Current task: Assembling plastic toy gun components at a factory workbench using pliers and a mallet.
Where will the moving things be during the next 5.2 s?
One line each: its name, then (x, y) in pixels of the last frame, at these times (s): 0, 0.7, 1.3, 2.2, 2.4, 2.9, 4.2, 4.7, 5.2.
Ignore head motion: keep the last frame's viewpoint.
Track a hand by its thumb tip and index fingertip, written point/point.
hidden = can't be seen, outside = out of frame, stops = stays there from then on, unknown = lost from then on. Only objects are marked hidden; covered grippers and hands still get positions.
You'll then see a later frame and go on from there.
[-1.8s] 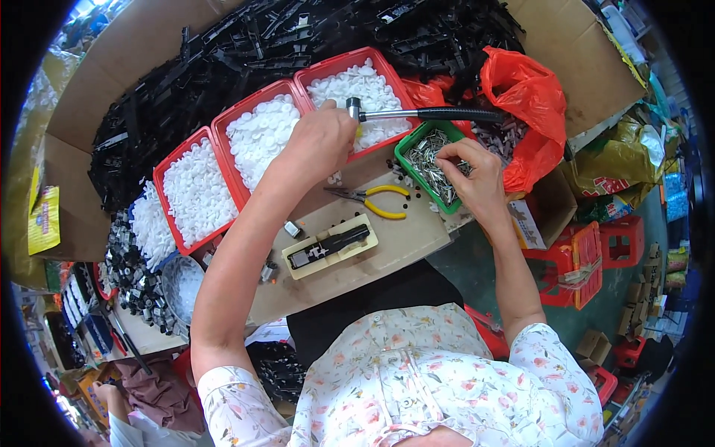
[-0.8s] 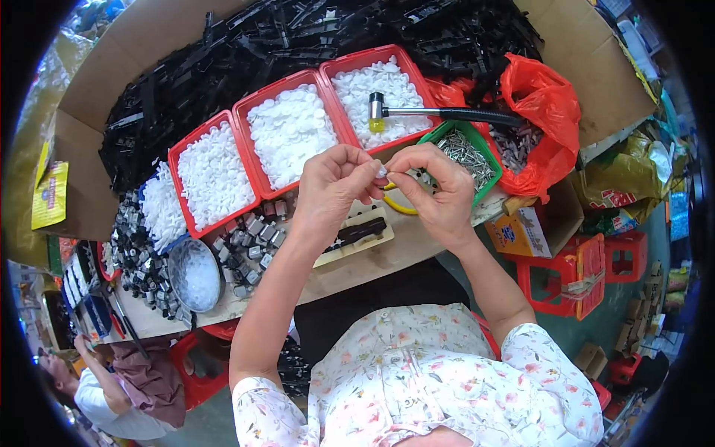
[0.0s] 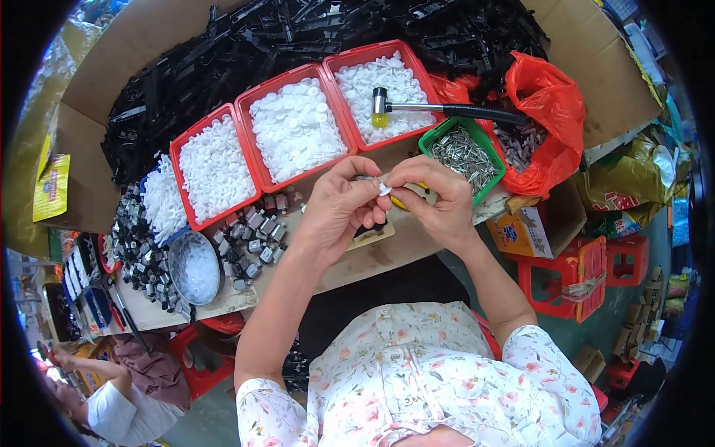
small white plastic gear: (383, 190) (362, 209) (345, 235) stops
thin metal axle pin: (383, 187) (363, 204) (347, 231) (342, 232) hidden hidden hidden hidden hidden
left hand: (377, 180)/(375, 170) (368, 217)/(366, 192) (344, 252)/(339, 239) (344, 254)/(347, 243) (343, 256)/(349, 238) (349, 252)/(349, 238) (164, 191)/(156, 179) (164, 174)/(161, 169) (155, 172)/(151, 174)
right hand: (394, 191)/(393, 180) (377, 212)/(374, 202) (360, 232)/(360, 225) (353, 231)/(353, 224) (358, 224)/(354, 215) (364, 238)/(353, 229) (533, 138)/(533, 129) (535, 151)/(535, 142) (529, 153)/(528, 143)

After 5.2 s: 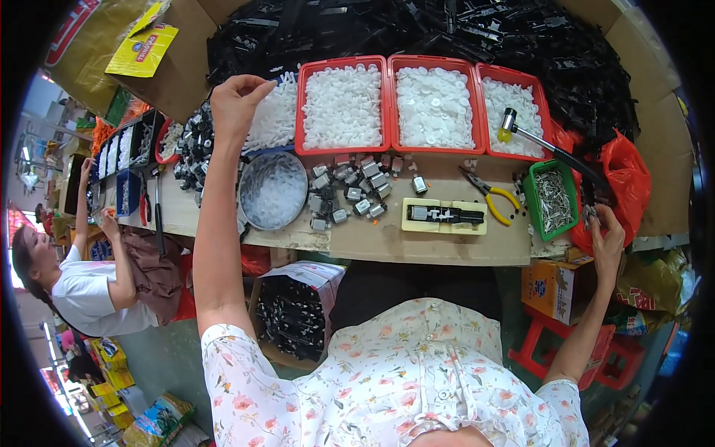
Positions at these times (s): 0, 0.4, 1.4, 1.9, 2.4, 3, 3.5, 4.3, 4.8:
white plastic lever: (275, 83) (261, 90) (346, 192) (427, 211) (423, 215) (433, 211) (445, 214) hidden hidden
gray plastic slider piece: (590, 212) (586, 215) (470, 223) (469, 227) (440, 223) (466, 214) stops
left hand: (272, 84)/(265, 84) (259, 91)/(254, 87) (333, 191)/(331, 183) (414, 211)/(412, 200) (417, 212)/(411, 207) (436, 216)/(430, 197) (442, 221)/(444, 206) (445, 222)/(447, 211) (441, 214)/(443, 195)
right hand: (596, 217)/(599, 208) (591, 221)/(594, 212) (477, 231)/(479, 215) (461, 233)/(464, 220) (453, 239)/(452, 226) (480, 230)/(484, 209) (473, 232)/(475, 212) (523, 118)/(528, 96) (543, 47)/(550, 45)

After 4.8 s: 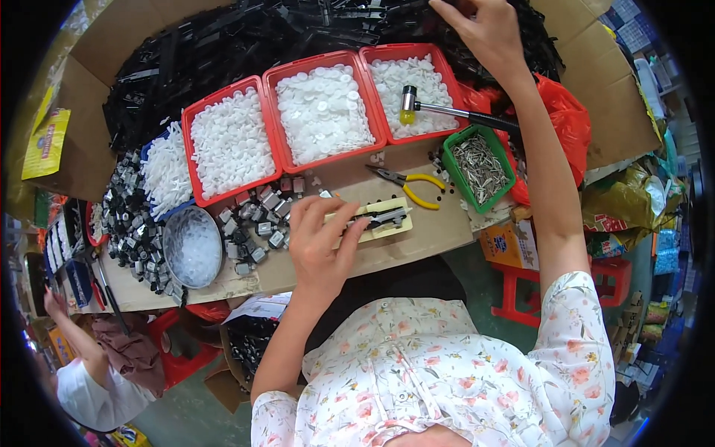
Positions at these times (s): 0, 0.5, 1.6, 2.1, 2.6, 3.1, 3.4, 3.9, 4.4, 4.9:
mallet with yellow tip and black handle: (467, 115) (467, 115) (467, 115) (470, 113) (494, 207) (446, 230) (466, 241) (413, 228) (426, 235) (471, 208)
black plastic cover half: hidden (384, 185) (360, 221) (373, 217) (372, 216) (367, 216) (363, 217) (359, 219) (362, 218) (365, 217)
left hand: (359, 222)/(353, 204) (349, 209)/(348, 196) (337, 230)/(326, 212) (361, 232)/(367, 216) (360, 236)/(369, 215) (363, 238)/(369, 213) (379, 254)/(375, 224) (379, 260)/(377, 232) (354, 274)/(354, 262) (361, 243)/(361, 225)
right hand: (433, 9)/(442, 4) (416, 172)/(415, 158) (387, 227)/(383, 207) (461, 112)/(460, 99) (479, 201)/(473, 185) (439, 231)/(437, 215) (448, 224)/(432, 200) (406, 224)/(396, 204) (419, 233)/(412, 215) (462, 207)/(462, 193)

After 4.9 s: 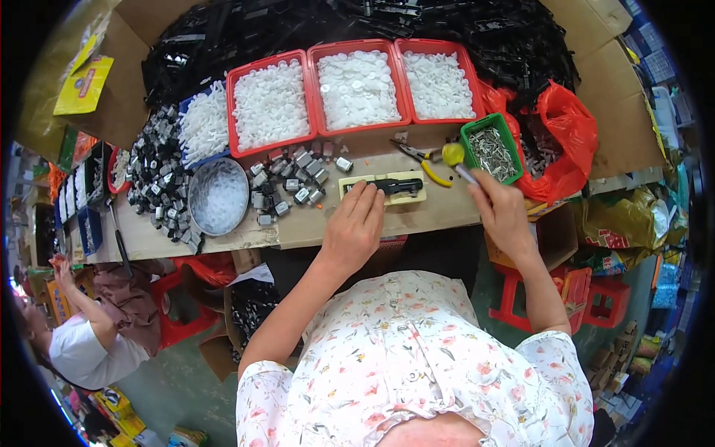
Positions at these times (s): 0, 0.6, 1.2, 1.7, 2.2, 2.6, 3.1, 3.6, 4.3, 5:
mallet with yellow tip and black handle: (479, 188) (481, 107) stops
yellow-handled pliers: (423, 160) (426, 160) (424, 162) (428, 166) (442, 172) (438, 191) (426, 204) (418, 222) (422, 154) (421, 150)
black plastic housing half: hidden (363, 175) (347, 190) (338, 175) (357, 198) (370, 198) (369, 207) (360, 252) hidden hidden
black plastic cover half: (384, 187) (362, 173) (344, 188) (337, 173) (357, 197) (369, 197) (368, 206) (359, 250) hidden hidden
left hand: (378, 210)/(379, 193) (359, 167)/(364, 152) (322, 159)/(359, 163) (342, 149)/(348, 169) (387, 189)/(371, 193) (398, 194)/(372, 192) (388, 211)/(376, 207) (365, 220)/(376, 254) (286, 252)/(287, 247) (248, 50)/(249, 45)
right hand: (472, 189)/(473, 176) (439, 179)/(440, 159) (436, 181)/(435, 168) (441, 185)/(439, 175) (451, 189)/(446, 185) (451, 201)/(442, 187) (439, 213)/(437, 208) (427, 230)/(423, 224) (435, 169)/(430, 156) (433, 190)/(425, 161)

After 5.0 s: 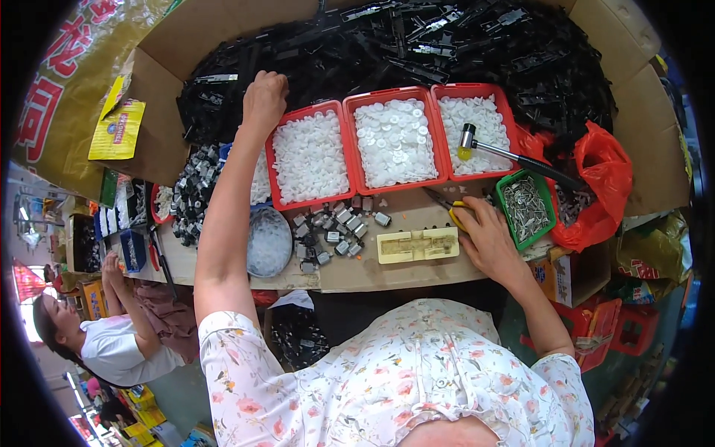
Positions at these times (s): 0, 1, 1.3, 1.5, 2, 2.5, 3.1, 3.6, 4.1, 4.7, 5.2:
black plastic housing half: hidden (345, 102) (388, 163) (413, 211) (411, 246) (405, 248) (417, 247) stops
small silver motor: (382, 219) (382, 219) (382, 219) (382, 219) (382, 219) (382, 219) (391, 217) (394, 243) stops
left hand: (282, 92)/(282, 87) (350, 120)/(336, 105) (397, 201)/(381, 171) (425, 241)/(406, 210) (363, 265)/(356, 253) (384, 257)/(382, 245) (369, 245)/(364, 226) (388, 250)/(386, 233) (375, 245)/(371, 236) (393, 261)/(391, 244) (302, 145)/(301, 128)
right hand: (467, 238)/(460, 211) (492, 234)/(525, 202) (423, 204)/(425, 187) (414, 234)/(418, 220) (431, 257)/(423, 246) (424, 247)/(422, 236) (396, 226)/(385, 202) (398, 251)/(400, 236) (400, 252)/(396, 236) (416, 252)/(412, 236) (528, 204)/(530, 195)

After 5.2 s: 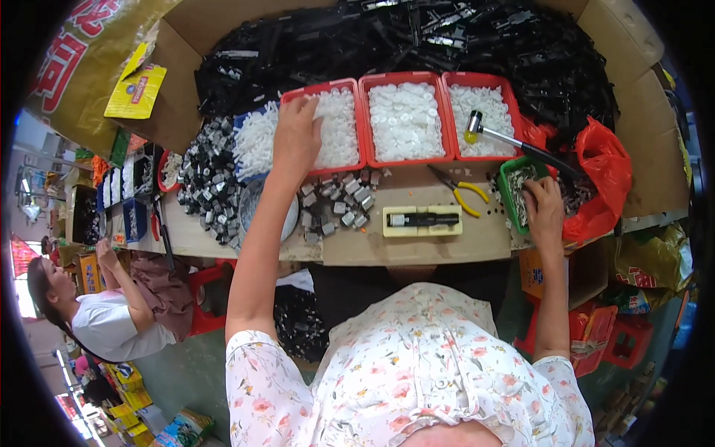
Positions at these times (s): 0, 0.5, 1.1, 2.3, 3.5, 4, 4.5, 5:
small white plastic gear: hidden hidden (410, 190) (413, 221) stops
thin metal axle pin: hidden (530, 184) (425, 183) (414, 216) (412, 217) (412, 215) (411, 215) hidden
left hand: (317, 118)/(318, 101) (323, 100)/(320, 98) (399, 184)/(408, 187) (417, 230)/(411, 208) (407, 242)/(411, 224) (408, 240)/(412, 224) (405, 240)/(411, 221) (401, 243)/(410, 223)
right hand: (530, 192)/(532, 184) (534, 189)/(534, 184) (432, 185)/(429, 181) (422, 223)/(423, 213) stops

